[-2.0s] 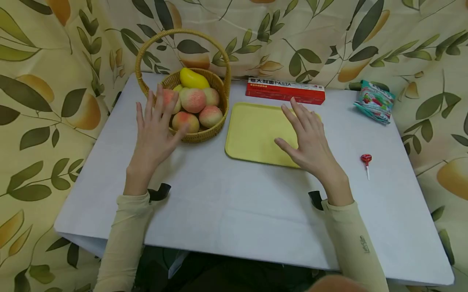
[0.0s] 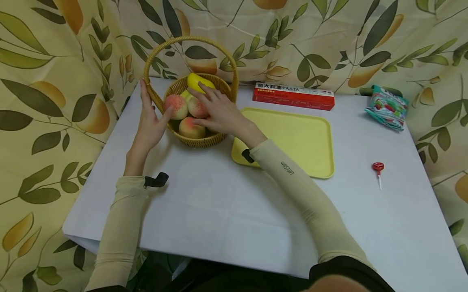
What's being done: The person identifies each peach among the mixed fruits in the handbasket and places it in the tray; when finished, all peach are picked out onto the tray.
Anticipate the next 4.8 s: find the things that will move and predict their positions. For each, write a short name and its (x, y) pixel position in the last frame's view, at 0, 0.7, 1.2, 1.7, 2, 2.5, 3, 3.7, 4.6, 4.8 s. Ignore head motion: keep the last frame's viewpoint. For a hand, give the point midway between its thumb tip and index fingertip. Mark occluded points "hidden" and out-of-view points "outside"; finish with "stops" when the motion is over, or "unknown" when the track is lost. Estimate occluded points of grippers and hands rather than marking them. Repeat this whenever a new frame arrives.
pale pink-blushed peach: (197, 106) (197, 107) (205, 111) (234, 110) (253, 116) (263, 118) (261, 119) (256, 120) (259, 119) (259, 118)
right hand: (199, 106) (201, 108) (210, 111) (239, 110) (257, 115) (269, 117) (267, 118) (259, 120) (264, 119) (264, 118)

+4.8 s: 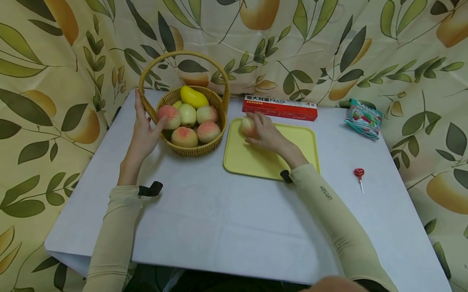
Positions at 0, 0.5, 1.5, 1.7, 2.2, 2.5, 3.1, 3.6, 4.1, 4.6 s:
rosy pink peach: (169, 118) (169, 118) (169, 118) (169, 118) (167, 117) (167, 118) (168, 118) (180, 117) (204, 125) (248, 131)
right hand: (254, 127) (246, 124) (188, 112) (180, 111) (169, 111) (168, 115) (171, 116) (182, 118) (207, 127) (251, 134)

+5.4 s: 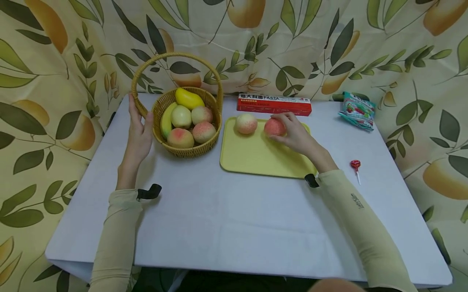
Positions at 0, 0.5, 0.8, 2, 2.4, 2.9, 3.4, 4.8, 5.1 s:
yellowish red-tipped peach: (181, 139) (181, 139) (181, 139) (181, 139) (181, 139) (178, 138) (178, 138) (226, 128) (258, 132)
right hand: (279, 127) (281, 127) (280, 127) (253, 127) (207, 131) (179, 138) (181, 140) (230, 128) (262, 130)

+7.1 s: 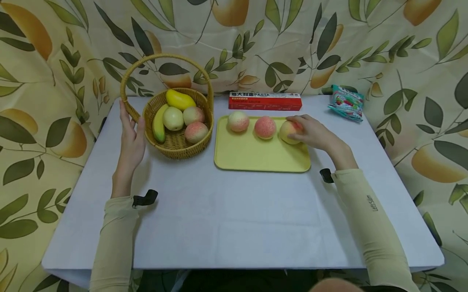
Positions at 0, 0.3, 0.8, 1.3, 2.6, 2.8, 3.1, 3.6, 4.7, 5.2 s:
pink and cream peach: (196, 132) (196, 132) (196, 132) (196, 132) (193, 132) (192, 132) (190, 131) (195, 126) (232, 138) (233, 145)
right hand: (295, 128) (294, 121) (264, 116) (216, 125) (194, 135) (194, 135) (193, 135) (196, 130) (235, 141) (236, 146)

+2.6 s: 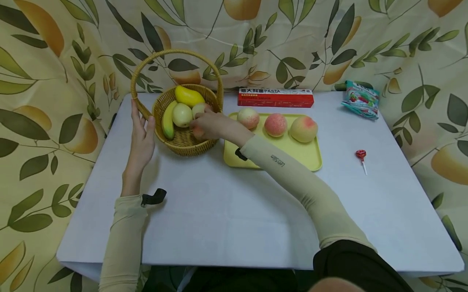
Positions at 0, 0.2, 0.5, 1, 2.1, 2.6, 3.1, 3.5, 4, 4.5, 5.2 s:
pink and cream peach: (202, 130) (201, 130) (200, 129) (204, 124) (242, 137) (243, 143) (241, 144) (239, 144) stops
right hand: (203, 133) (203, 133) (202, 133) (205, 127) (245, 139) (246, 144) (244, 144) (245, 144) (240, 134) (212, 120) (205, 118)

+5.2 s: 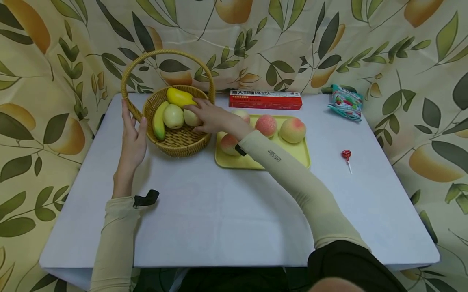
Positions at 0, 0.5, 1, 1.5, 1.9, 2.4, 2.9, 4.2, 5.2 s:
pale pink-blushed peach: (193, 116) (193, 117) (193, 119) (194, 119) (190, 129) (192, 127) (194, 124) (265, 136) (265, 149)
right hand: (197, 119) (195, 121) (198, 120) (199, 120) (206, 112) (194, 129) (197, 126) (267, 139) (269, 150)

